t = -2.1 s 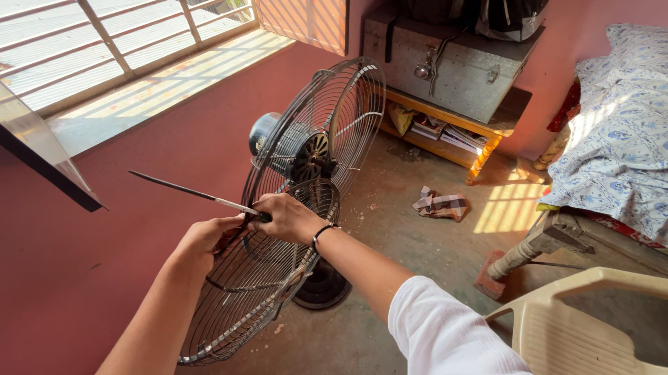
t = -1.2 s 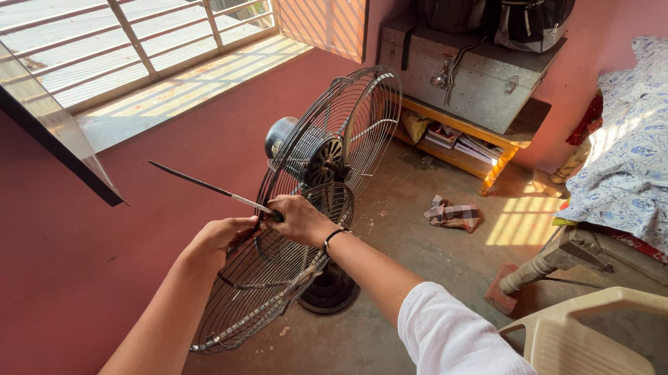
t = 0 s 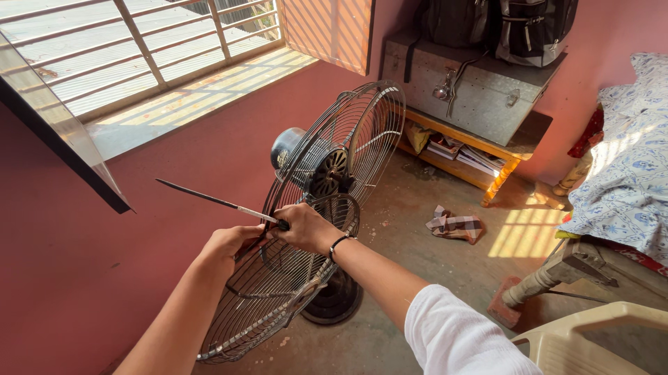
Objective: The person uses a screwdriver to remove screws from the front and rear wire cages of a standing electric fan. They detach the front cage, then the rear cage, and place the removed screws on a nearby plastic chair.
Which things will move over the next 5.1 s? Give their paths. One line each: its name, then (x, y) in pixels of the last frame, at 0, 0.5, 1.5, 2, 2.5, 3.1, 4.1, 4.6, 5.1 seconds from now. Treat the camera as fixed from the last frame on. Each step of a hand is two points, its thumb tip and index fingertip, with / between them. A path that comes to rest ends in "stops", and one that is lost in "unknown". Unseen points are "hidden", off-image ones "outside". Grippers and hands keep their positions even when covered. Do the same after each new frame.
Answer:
long green-handled screwdriver: (229, 204) (229, 206) (230, 208) (233, 205) (236, 208) (269, 232) (450, 219) (530, 223) (556, 235)
round wire front fan cage: (273, 279) (274, 278) (269, 287) (271, 279) (277, 289) (288, 317) (458, 313) (533, 318) (545, 312)
left hand: (260, 227)/(263, 230) (260, 227)/(264, 231) (263, 232)/(264, 236) (260, 227)/(260, 233) (254, 240)/(259, 252) (286, 253)/(285, 260) (462, 245)/(462, 256) (532, 251)/(527, 261) (558, 255)/(553, 261)
right hand: (271, 233)/(269, 227) (271, 235)/(271, 230) (271, 235)/(273, 232) (270, 236)/(272, 232) (271, 245)/(278, 240) (306, 265)/(304, 255) (490, 259)/(488, 254) (565, 276)/(575, 274) (591, 290)/(608, 288)

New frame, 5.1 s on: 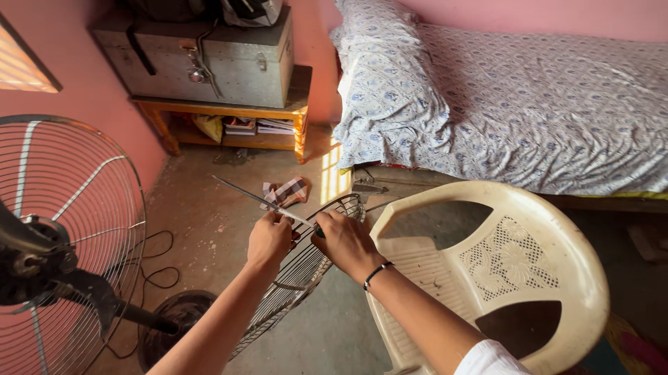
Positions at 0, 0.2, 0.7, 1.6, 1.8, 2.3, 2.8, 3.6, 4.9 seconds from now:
long green-handled screwdriver: (271, 205) (298, 184) (307, 188) (293, 199) (293, 202) (299, 214) (302, 231) (305, 252) (305, 270)
round wire front fan cage: (292, 276) (292, 276) (303, 278) (302, 291) (303, 287) (289, 249) (294, 254) (305, 258) (314, 277)
left hand: (288, 217)/(291, 222) (306, 219)/(305, 227) (317, 228)/(316, 238) (301, 237)/(304, 247) (301, 239)/(302, 234) (299, 244)/(300, 233) (298, 248)/(303, 244) (314, 272)/(317, 264) (326, 329)/(325, 315)
right hand: (314, 238)/(324, 229) (324, 225)/(330, 220) (315, 227)/(317, 225) (307, 235)/(316, 239) (308, 239)/(312, 233) (310, 241)/(312, 236) (309, 252)/(311, 249) (319, 265)/(319, 261) (317, 283)/(317, 280)

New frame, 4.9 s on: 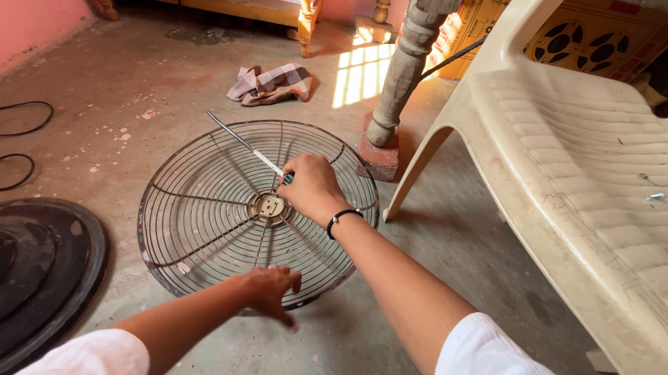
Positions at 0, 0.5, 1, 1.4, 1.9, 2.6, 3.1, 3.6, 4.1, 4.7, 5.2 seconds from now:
long green-handled screwdriver: (254, 151) (311, 91) (569, 79) (614, 124) (562, 65) (292, 130) (278, 165) (277, 171) (346, 189) (351, 196) (350, 186)
round wire front fan cage: (268, 207) (268, 207) (268, 207) (268, 207) (268, 207) (268, 207) (266, 193) (267, 201) (272, 211) stops
left hand: (290, 318)/(290, 287) (323, 147)/(313, 115) (536, 137)/(532, 127) (574, 171)/(571, 171) (522, 111)/(512, 83) (273, 156)/(271, 149) (286, 229)/(268, 202) (282, 224)/(268, 216) (281, 229)/(273, 212) (286, 235)/(283, 201) (292, 233)/(284, 204)
right hand: (281, 190)/(282, 184) (329, 143)/(338, 132) (570, 137)/(588, 131) (644, 183)/(651, 169) (533, 59)/(542, 73) (284, 124)/(290, 131) (278, 169)/(284, 168) (280, 175)/(278, 167) (307, 198)/(298, 195) (304, 206)/(308, 208) (307, 204)/(306, 204)

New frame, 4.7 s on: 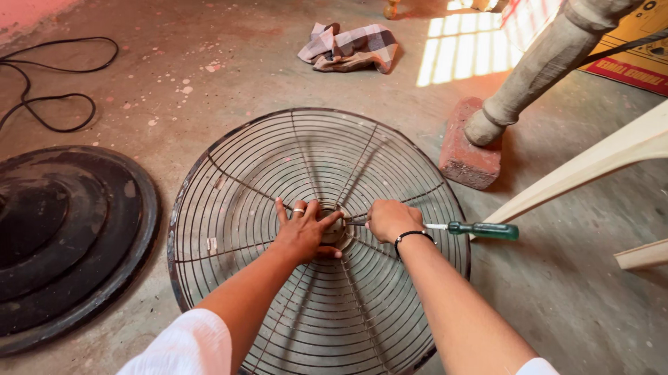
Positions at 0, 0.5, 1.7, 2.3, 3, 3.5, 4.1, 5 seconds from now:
long green-handled screwdriver: (430, 226) (430, 214) (429, 228) (431, 225) (434, 233) (435, 238) (365, 199) (359, 196)
left hand: (341, 259)/(341, 212) (348, 257)/(341, 216) (344, 240)/(346, 225) (347, 239)/(347, 228) (336, 251)/(346, 225) (336, 245)/(344, 222) (308, 209)/(299, 194) (344, 228)/(316, 204)
right hand: (368, 226)/(370, 228) (371, 225)/(369, 223) (367, 232)/(367, 228) (371, 237)/(372, 232) (370, 237)/(369, 233) (370, 237)/(370, 234) (346, 219)/(364, 215) (351, 212)/(365, 213)

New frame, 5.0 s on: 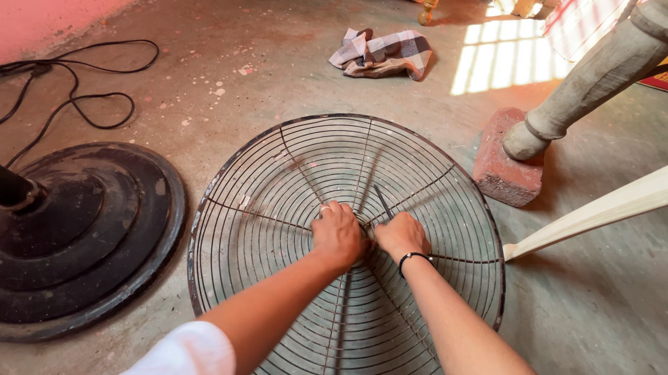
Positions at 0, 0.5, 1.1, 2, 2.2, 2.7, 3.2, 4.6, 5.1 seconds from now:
long green-handled screwdriver: (389, 214) (386, 216) (391, 213) (453, 284) (446, 273) stops
left hand: (370, 244)/(343, 217) (370, 242)/(340, 238) (360, 240)/(343, 240) (348, 263)/(338, 232) (349, 265)/(343, 228) (347, 263)/(348, 233) (347, 260)/(348, 235) (347, 223)/(355, 182) (345, 221)/(355, 182)
right hand: (379, 228)/(392, 230) (377, 227)/(389, 229) (389, 225)/(393, 223) (390, 228)/(416, 217) (387, 237)/(406, 211) (357, 265)/(354, 227) (364, 256)/(361, 225) (352, 278)/(358, 220) (351, 277)/(358, 224)

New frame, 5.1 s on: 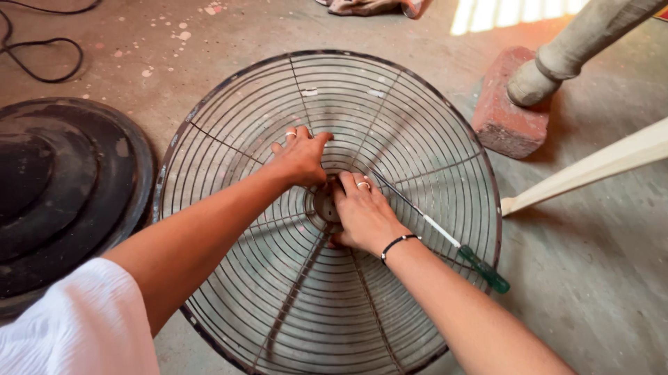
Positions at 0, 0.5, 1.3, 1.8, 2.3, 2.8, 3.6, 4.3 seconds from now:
round wire front fan cage: (333, 205) (329, 203) (328, 202) (329, 204) (331, 217) (340, 214) (346, 230) (345, 230)
left hand: (321, 184)/(328, 137) (323, 178)/(324, 137) (320, 173)/(326, 143) (327, 181)/(325, 146) (322, 199)/(320, 159) (333, 196)/(328, 154) (326, 217)/(330, 176) (324, 214)/(332, 180)
right hand: (332, 244)/(335, 186) (329, 247)/(335, 193) (330, 246)/(335, 188) (331, 247)/(334, 186) (334, 257)/(339, 214) (340, 258)/(347, 213) (358, 238)/(353, 233) (357, 244)/(351, 240)

